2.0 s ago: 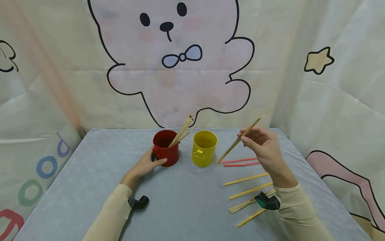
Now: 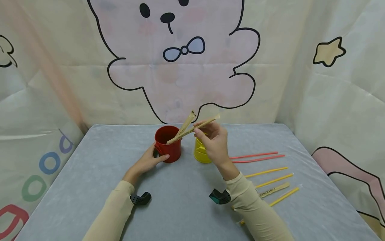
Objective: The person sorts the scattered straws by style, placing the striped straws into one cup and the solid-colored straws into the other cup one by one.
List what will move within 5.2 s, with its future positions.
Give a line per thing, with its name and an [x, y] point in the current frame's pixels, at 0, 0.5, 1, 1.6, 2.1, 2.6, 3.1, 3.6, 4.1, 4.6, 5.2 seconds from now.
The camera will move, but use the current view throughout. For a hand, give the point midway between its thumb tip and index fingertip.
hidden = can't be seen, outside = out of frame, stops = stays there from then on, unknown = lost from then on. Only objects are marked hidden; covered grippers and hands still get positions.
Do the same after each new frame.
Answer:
paper-wrapped straw: [192, 130] [189, 132] [183, 133] stops
paper-wrapped straw: [263, 194] [263, 194] [263, 194] [263, 194] [263, 194] [263, 194] [263, 194] [263, 194] [253, 199] [251, 195] [240, 180]
right hand: [199, 127] [192, 132] [190, 135] [192, 136] [201, 130] [217, 146] [236, 168] [253, 196] [258, 200] [257, 195] [247, 181]

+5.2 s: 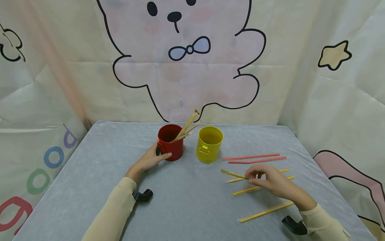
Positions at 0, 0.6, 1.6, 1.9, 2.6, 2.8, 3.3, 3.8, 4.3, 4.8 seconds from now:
paper-wrapped straw: [248, 178] [233, 164] [212, 141] [203, 139] [189, 135] [189, 133] [186, 131] stops
right hand: [250, 182] [234, 163] [210, 144] [200, 140] [185, 137] [186, 136] [185, 132] [183, 133] [180, 136] [180, 139]

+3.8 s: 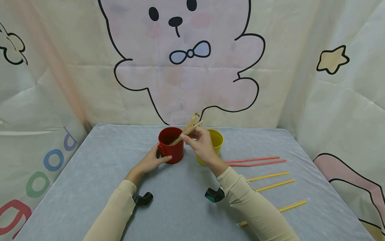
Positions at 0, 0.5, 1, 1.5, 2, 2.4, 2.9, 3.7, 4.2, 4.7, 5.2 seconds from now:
left hand: [173, 149] [173, 149] [172, 149] [173, 149] [173, 149] [173, 149] [173, 149] [173, 149] [168, 145] [159, 131] [161, 125]
right hand: [184, 136] [181, 139] [181, 141] [184, 142] [189, 145] [194, 151] [207, 155] [218, 156] [226, 150] [234, 145] [241, 141]

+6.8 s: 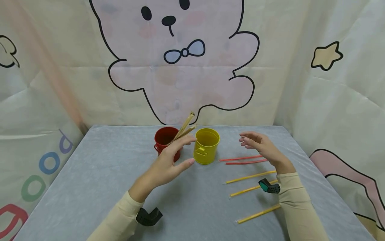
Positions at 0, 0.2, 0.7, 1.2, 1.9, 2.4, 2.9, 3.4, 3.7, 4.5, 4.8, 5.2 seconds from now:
red straw: [248, 157] [248, 157] [248, 157] [248, 157] [248, 157] [248, 157] [251, 159] [251, 158] [251, 158] [252, 136] [254, 131] [260, 127]
left hand: [198, 151] [201, 153] [204, 150] [202, 144] stops
right hand: [245, 138] [246, 138] [249, 145] [251, 147] [252, 149] [253, 154] [251, 159] [251, 159] [252, 157] [255, 137] [256, 134] [259, 131]

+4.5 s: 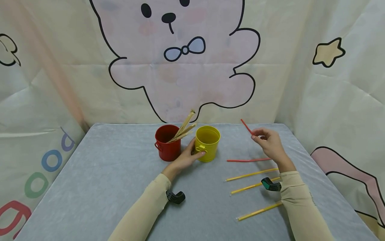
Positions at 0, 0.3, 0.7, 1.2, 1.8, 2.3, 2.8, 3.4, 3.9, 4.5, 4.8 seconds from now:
red straw: [252, 134] [255, 129] [260, 125] [268, 121] [267, 121] [251, 126] [238, 133] [229, 136] stops
right hand: [255, 135] [257, 132] [260, 129] [266, 124] [266, 122] [251, 127] [237, 136] [236, 137] [241, 140] [248, 152] [251, 160]

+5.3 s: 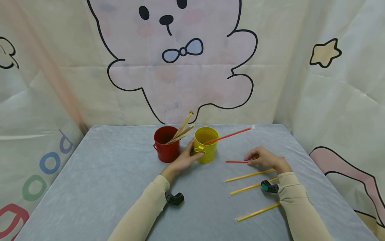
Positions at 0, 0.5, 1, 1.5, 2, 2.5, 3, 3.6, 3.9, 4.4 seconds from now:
red straw: [253, 161] [250, 159] [242, 152] [237, 146] [241, 141] [255, 132] [253, 130] [247, 129] [241, 131] [230, 136]
right hand: [250, 163] [248, 161] [241, 154] [239, 148] [243, 145] [256, 134] [255, 130] [249, 129] [243, 131] [234, 137]

